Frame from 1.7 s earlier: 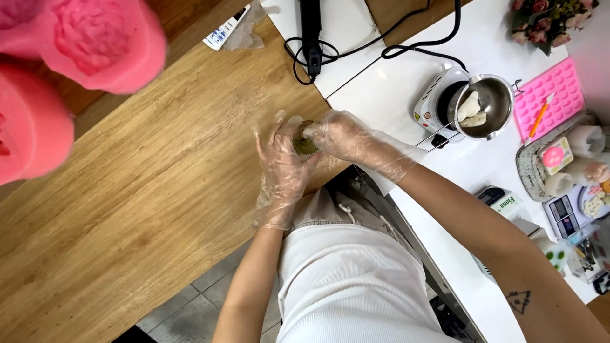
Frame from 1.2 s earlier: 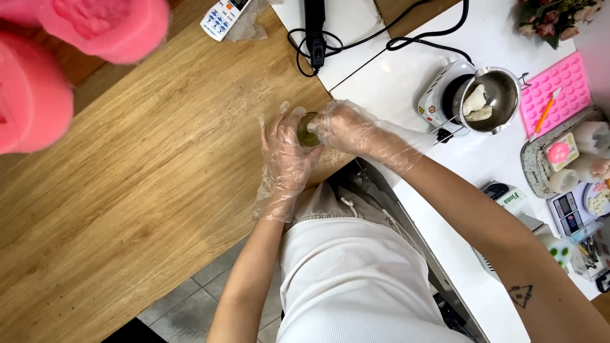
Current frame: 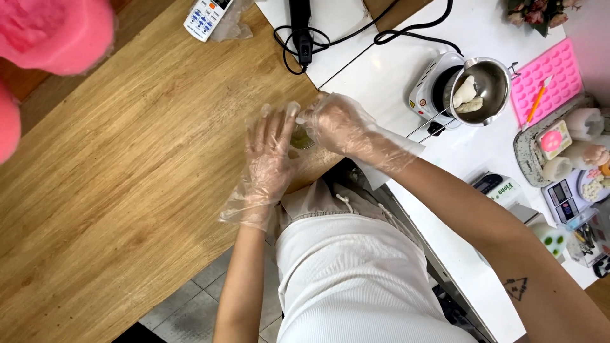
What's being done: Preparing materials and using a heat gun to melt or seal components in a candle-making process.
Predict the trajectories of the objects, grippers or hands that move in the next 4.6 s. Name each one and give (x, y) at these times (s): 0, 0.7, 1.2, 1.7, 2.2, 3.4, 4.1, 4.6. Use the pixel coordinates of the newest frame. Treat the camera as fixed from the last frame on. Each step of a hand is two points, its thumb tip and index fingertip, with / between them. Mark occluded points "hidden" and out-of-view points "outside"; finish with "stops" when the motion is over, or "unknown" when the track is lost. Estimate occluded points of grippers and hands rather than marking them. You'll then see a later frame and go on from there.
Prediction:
left hand: (307, 156)/(291, 106) (254, 150)/(216, 119) (283, 146)/(211, 106) (232, 133)/(223, 114) (268, 132)/(246, 127) (311, 152)/(290, 116) (312, 151)/(288, 105) (319, 147)/(301, 112)
right hand: (316, 128)/(310, 123) (312, 124)/(303, 116) (308, 129)/(308, 129) (318, 139)/(306, 127) (340, 109)/(316, 117) (312, 141)/(305, 130) (317, 146)/(302, 139) (316, 139)/(313, 133)

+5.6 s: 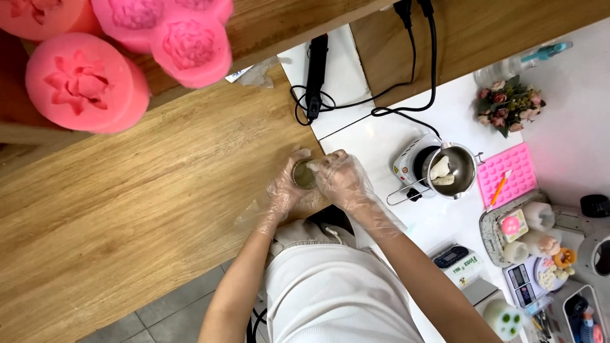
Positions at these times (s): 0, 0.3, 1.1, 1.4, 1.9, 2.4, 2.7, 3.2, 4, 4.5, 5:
thin gold stirring spoon: hidden hidden hidden (308, 168) (309, 167) (322, 177) (322, 182) (324, 179) stops
left hand: (319, 183)/(308, 152) (319, 183)/(307, 151) (317, 184)/(301, 154) (316, 187)/(298, 150) (315, 184)/(295, 149) (320, 183)/(301, 146) (319, 185)/(299, 146) (314, 186)/(304, 153) stops
right hand: (316, 174)/(311, 168) (316, 178)/(310, 172) (314, 171)/(310, 167) (310, 179)/(308, 174) (314, 174)/(311, 164) (335, 189)/(333, 178) (345, 199)/(339, 179) (349, 197)/(338, 178) (353, 197)/(341, 177) (353, 198)/(341, 177) (349, 193)/(345, 184)

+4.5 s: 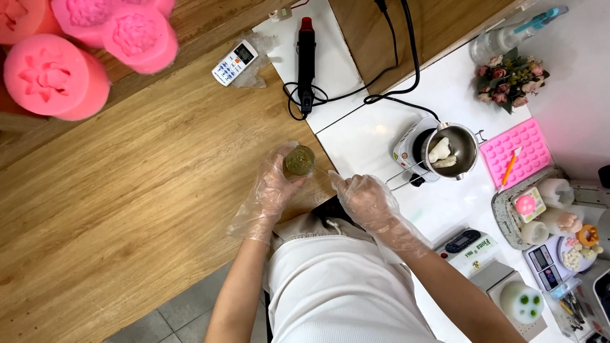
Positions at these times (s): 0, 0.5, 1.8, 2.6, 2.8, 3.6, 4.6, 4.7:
thin gold stirring spoon: (321, 170) (322, 171) (301, 192) (287, 188) (276, 184) (312, 165) (353, 170) (338, 168)
black heat gun with red nozzle: (306, 66) (306, 66) (306, 66) (306, 44) (341, 37) (414, 92) (522, 141) (515, 145)
left hand: (308, 178)/(293, 145) (310, 177)/(295, 144) (302, 189)/(317, 210) (290, 189)/(306, 212) (279, 188)/(295, 208) (319, 171)/(328, 199) (367, 180)/(383, 190) (351, 184)/(368, 190)
right hand: (348, 188)/(334, 168) (346, 185)/(342, 176) (311, 102)/(291, 93) (295, 60)/(302, 34) (321, 27)/(351, 9) (392, 92)/(429, 53) outside/(586, 121) outside/(575, 126)

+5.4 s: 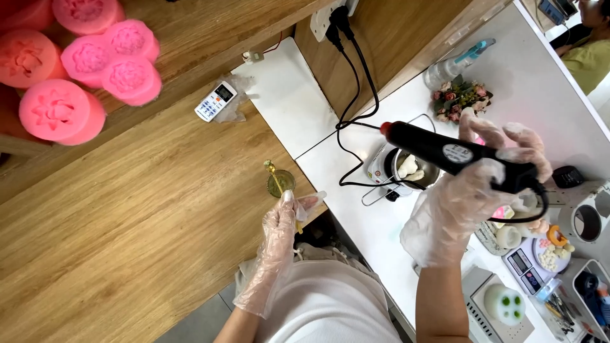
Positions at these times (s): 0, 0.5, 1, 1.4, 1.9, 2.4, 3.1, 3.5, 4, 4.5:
thin gold stirring spoon: (280, 189) (285, 208) stops
black heat gun with red nozzle: (456, 155) (391, 174) (326, 183) (322, 181) (322, 181) (321, 180) (316, 180) (320, 176) stops
left hand: (288, 194)/(297, 217) (285, 209)/(298, 225) (293, 205)/(303, 224) (294, 205)/(305, 224) (293, 205)/(304, 223) (294, 210)/(306, 227) (293, 208)/(306, 227) stops
right hand: (490, 160)/(516, 148) (453, 162)/(432, 150) (340, 190)/(357, 157) (334, 179)/(349, 154) (334, 178)/(350, 152) (334, 177)/(353, 151) (326, 174)/(342, 154) (328, 169)/(344, 154) (326, 173)/(344, 152) (335, 171)/(346, 156)

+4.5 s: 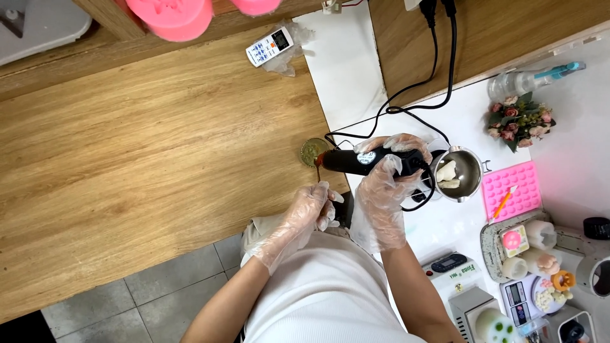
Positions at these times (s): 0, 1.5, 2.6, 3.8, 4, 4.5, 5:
black heat gun with red nozzle: (368, 161) (367, 163) (372, 163) (378, 176) (377, 174) (372, 171) (374, 166)
left hand: (324, 181)/(333, 200) (324, 179)/(336, 200) (326, 181)/(335, 201) (326, 181)/(339, 190) stops
right hand: (390, 158)/(402, 146) (399, 160)/(402, 148) (387, 163)/(405, 148) (402, 179)/(419, 157) (399, 174)/(419, 154) (398, 165)/(412, 151) (391, 163)/(414, 157)

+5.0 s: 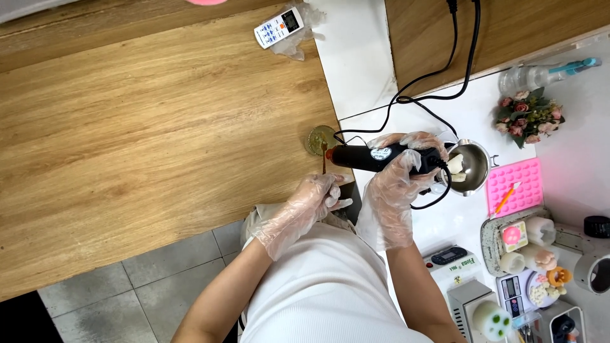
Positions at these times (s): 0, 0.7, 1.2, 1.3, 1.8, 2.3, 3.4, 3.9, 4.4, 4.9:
black heat gun with red nozzle: (380, 158) (380, 149) (378, 152) (377, 152) (376, 152) (382, 152) (380, 161) (377, 164) (385, 151) (395, 141)
left hand: (332, 178)/(343, 181) (333, 179)/(346, 183) (332, 179)/(342, 183) (329, 177)/(341, 182) (329, 177)/(343, 180) (311, 172)/(323, 195) (319, 180)/(320, 187) (319, 177)/(320, 189) (321, 183)/(321, 192) (316, 185)/(318, 194)
right hand: (398, 155)/(423, 150) (396, 148)/(427, 143) (400, 146)/(413, 138) (400, 149)/(411, 141) (399, 148)/(415, 141) (398, 156)/(416, 149) (402, 155)/(426, 146) (403, 154)/(422, 146) (410, 141)/(428, 133) (425, 132)/(442, 130)

